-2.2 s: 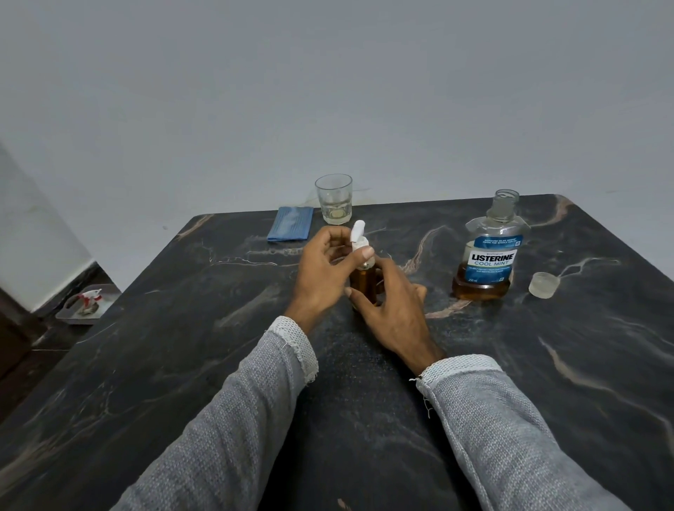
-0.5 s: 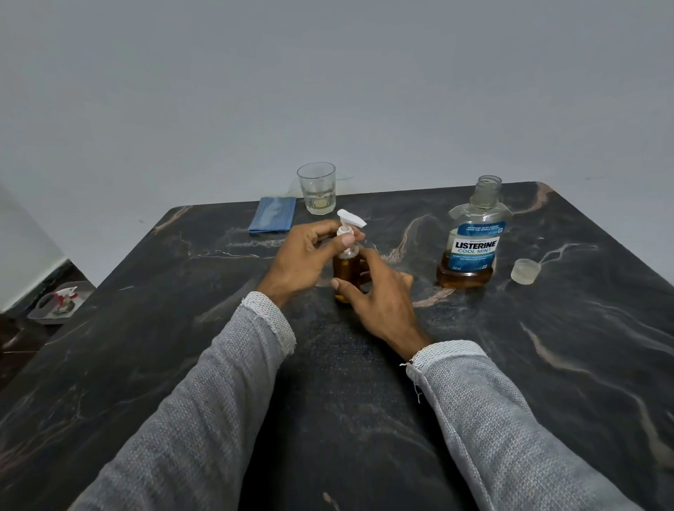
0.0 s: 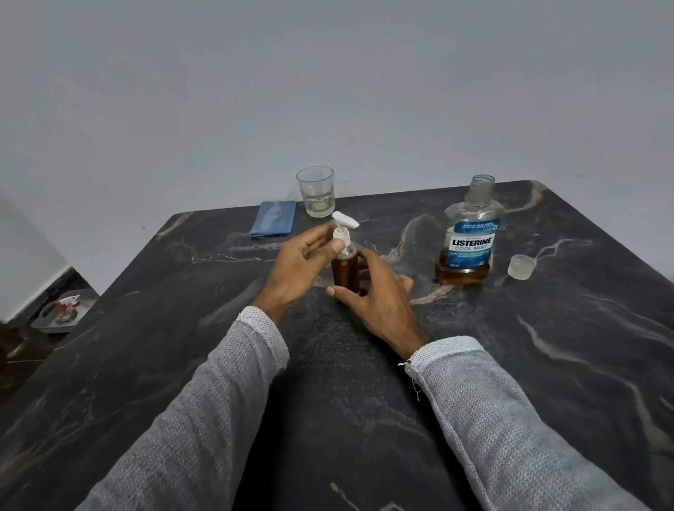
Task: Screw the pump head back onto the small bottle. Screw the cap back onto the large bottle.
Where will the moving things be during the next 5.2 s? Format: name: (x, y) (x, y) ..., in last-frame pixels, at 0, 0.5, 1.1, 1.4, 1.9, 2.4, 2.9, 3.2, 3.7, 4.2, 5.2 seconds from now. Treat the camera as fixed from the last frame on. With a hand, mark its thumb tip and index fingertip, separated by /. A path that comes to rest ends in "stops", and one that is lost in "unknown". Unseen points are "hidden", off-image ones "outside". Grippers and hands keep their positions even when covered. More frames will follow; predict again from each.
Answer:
large Listerine bottle: (470, 238) (470, 238) (470, 238) (470, 238) (473, 245) (475, 250) stops
translucent bottle cap: (520, 267) (520, 267) (520, 267) (525, 263) (537, 230) (513, 177) (491, 191) stops
left hand: (342, 242)/(344, 223) (392, 268)/(397, 264) (457, 262)/(435, 228) (466, 268)/(446, 236) (464, 272)/(453, 246) (467, 278)/(456, 249) stops
right hand: (327, 285)/(351, 248) (435, 271)/(449, 267) (504, 270)/(526, 245) (511, 264)/(532, 238) (521, 237)/(546, 210) (509, 193)/(498, 160) (488, 203)/(469, 183) (474, 207)/(469, 172) (466, 196)/(483, 178) stops

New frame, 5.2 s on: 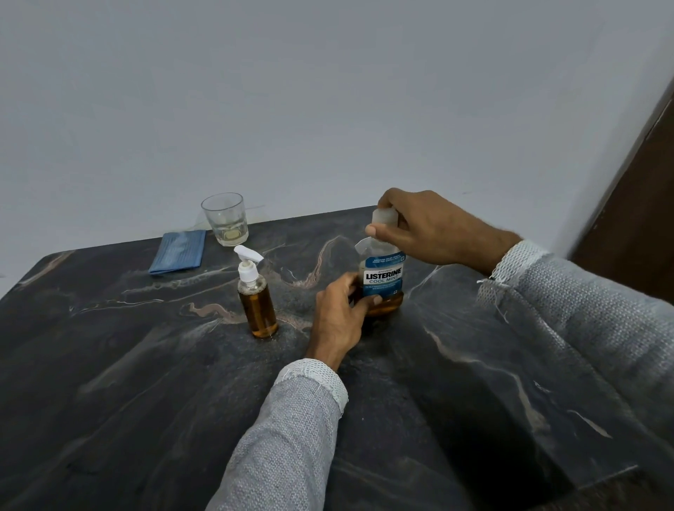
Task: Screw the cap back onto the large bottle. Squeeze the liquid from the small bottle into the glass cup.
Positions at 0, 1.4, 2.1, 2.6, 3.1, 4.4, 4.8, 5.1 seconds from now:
small bottle of amber liquid: (257, 308) (257, 308) (257, 308) (257, 308) (257, 308) (257, 308) (266, 303) (273, 305)
white pump head: (247, 262) (247, 262) (247, 262) (247, 262) (247, 262) (247, 262) (258, 258) (266, 256)
large Listerine bottle: (382, 272) (380, 273) (379, 269) (438, 244) (451, 239) stops
translucent bottle cap: (384, 218) (385, 220) (381, 219) (448, 201) (462, 195) stops
left hand: (378, 297)/(368, 271) (378, 298)/(369, 273) (346, 299)/(345, 264) (366, 306)/(350, 267) (367, 306)/(349, 267) (273, 293)/(225, 292) (272, 302)/(248, 277) (268, 302)/(269, 276)
right hand: (366, 221)/(380, 207) (366, 223)/(381, 208) (374, 292)/(382, 263) (422, 264)/(448, 250) (434, 260)/(462, 247) (326, 293)/(330, 282) (300, 294)/(310, 270) (262, 299)/(279, 237)

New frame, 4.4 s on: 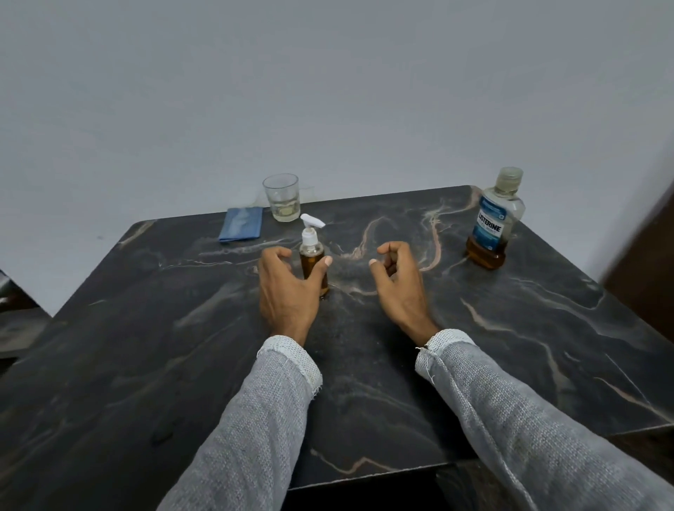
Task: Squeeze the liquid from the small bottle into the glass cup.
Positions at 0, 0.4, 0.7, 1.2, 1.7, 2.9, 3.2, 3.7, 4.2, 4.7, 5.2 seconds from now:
small bottle of amber liquid: (313, 266) (321, 266) (328, 268) (330, 257) (337, 228) (345, 259) (332, 284) (326, 281) (320, 281) (326, 279) (333, 270)
white pump head: (310, 229) (317, 227) (324, 226) (332, 209) (338, 186) (343, 205) (317, 228) (307, 227) (298, 229) (303, 226) (330, 217)
clear glass cup: (282, 197) (282, 197) (282, 197) (282, 197) (282, 197) (284, 235) (285, 247) stops
left hand: (330, 256)/(290, 253) (327, 266)/(307, 243) (323, 265)/(324, 244) (293, 250)/(285, 232) (289, 202)/(255, 187) (304, 247)/(269, 215) (309, 263)/(269, 229) (311, 265)/(273, 233) stops
right hand: (374, 261)/(377, 251) (351, 260)/(361, 240) (320, 261)/(337, 209) (316, 238)/(338, 190) (323, 212)/(334, 169) (328, 230)/(339, 183) (303, 255)/(310, 208) (296, 239)/(296, 214) (289, 238)/(288, 217) (295, 231)/(296, 217) (301, 243)/(324, 199)

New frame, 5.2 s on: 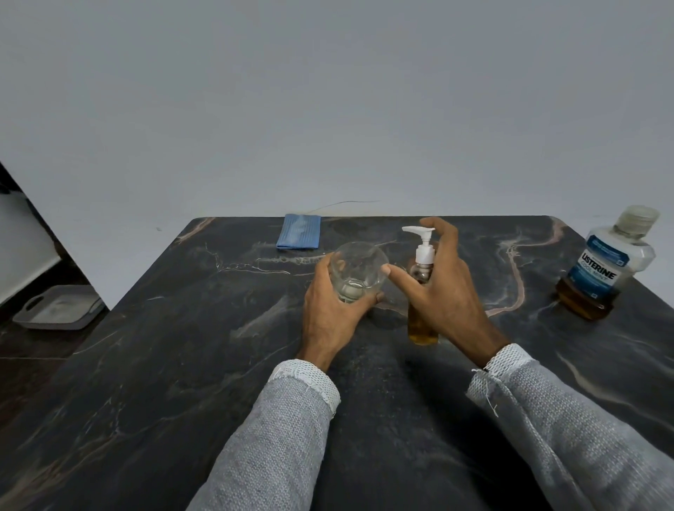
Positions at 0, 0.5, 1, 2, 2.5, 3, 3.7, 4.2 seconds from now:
small bottle of amber liquid: (422, 303) (433, 311) (436, 316) (434, 297) (430, 293) (424, 285) (424, 269) (414, 238)
white pump head: (423, 242) (448, 259) (442, 269) (442, 254) (438, 249) (432, 242) (432, 227) (421, 199)
clear glass cup: (357, 272) (353, 276) (355, 277) (357, 281) (355, 280) (356, 277) (349, 266) (350, 231)
left hand: (385, 295)/(341, 251) (380, 289)/(336, 254) (381, 290)/(336, 256) (382, 292)/(335, 257) (373, 310)/(336, 261) (373, 308)/(337, 264) (359, 296)/(337, 264) (357, 254)/(337, 237)
right hand: (386, 267)/(419, 222) (406, 277)/(435, 239) (409, 312)/(441, 275) (419, 312)/(437, 273) (417, 307)/(434, 270) (410, 306)/(431, 265) (410, 290)/(427, 261) (402, 258)/(415, 240)

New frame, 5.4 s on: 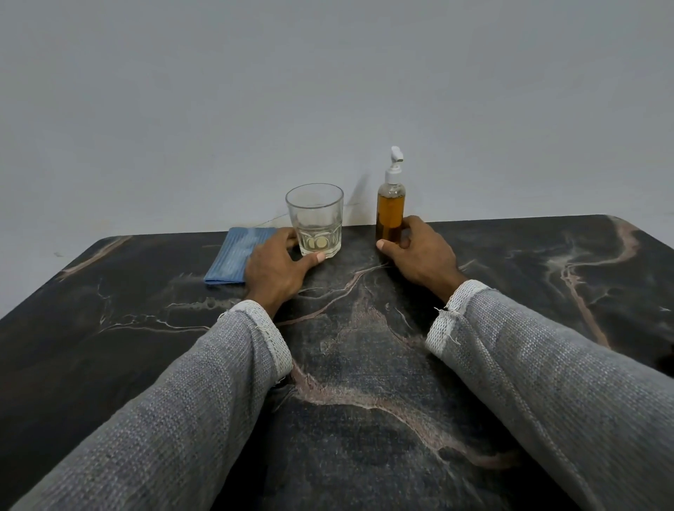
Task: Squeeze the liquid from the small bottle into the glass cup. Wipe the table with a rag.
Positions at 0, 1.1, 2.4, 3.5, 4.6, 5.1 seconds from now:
large Listerine bottle: outside outside outside outside (546, 270) (480, 210)
translucent bottle cap: outside outside outside outside (580, 191) (495, 147)
left hand: (327, 250)/(300, 232) (327, 244)/(304, 230) (366, 290)/(341, 255) (506, 404)/(458, 333) (407, 343)/(377, 282) (387, 321)/(371, 269)
right hand: (377, 239)/(396, 227) (377, 238)/(394, 224) (438, 286)/(444, 260) outside (519, 310)/(541, 273) (462, 243)/(479, 218)

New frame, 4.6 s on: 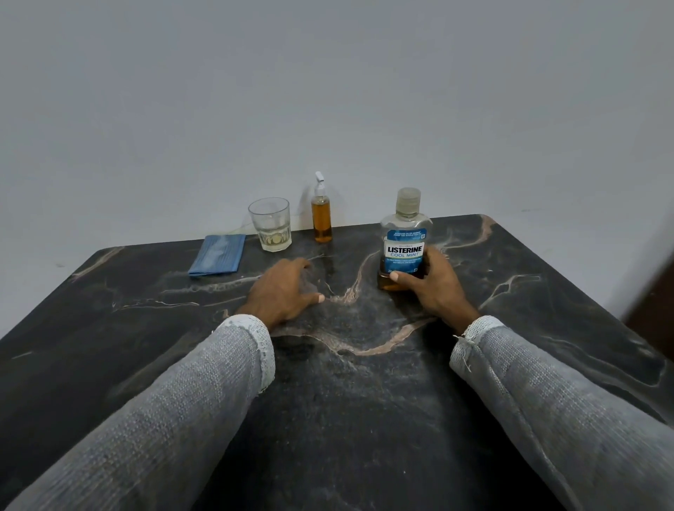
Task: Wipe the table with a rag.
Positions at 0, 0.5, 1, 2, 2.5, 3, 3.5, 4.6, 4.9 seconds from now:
large Listerine bottle: (404, 248) (379, 214) (371, 202) stops
translucent bottle cap: (409, 200) (381, 173) (371, 165) stops
folded blue rag: (217, 255) (217, 255) (217, 255) (217, 255) (217, 255) (217, 255) (215, 253) (268, 360) (255, 348)
left hand: (325, 298)/(308, 263) (317, 290)/(309, 258) (319, 289)/(310, 253) (318, 289)/(305, 260) (240, 298)/(234, 284) (218, 310)/(213, 295) (218, 309)/(217, 290) (184, 367)/(207, 331) (187, 346)/(206, 322)
right hand: (391, 273)/(407, 251) (370, 237)/(383, 219) (363, 223)/(375, 208) (368, 223)/(392, 213) (267, 263)/(277, 249) (224, 268)/(226, 260) (222, 262)/(224, 251) (252, 355)/(269, 330) (220, 352)/(231, 321)

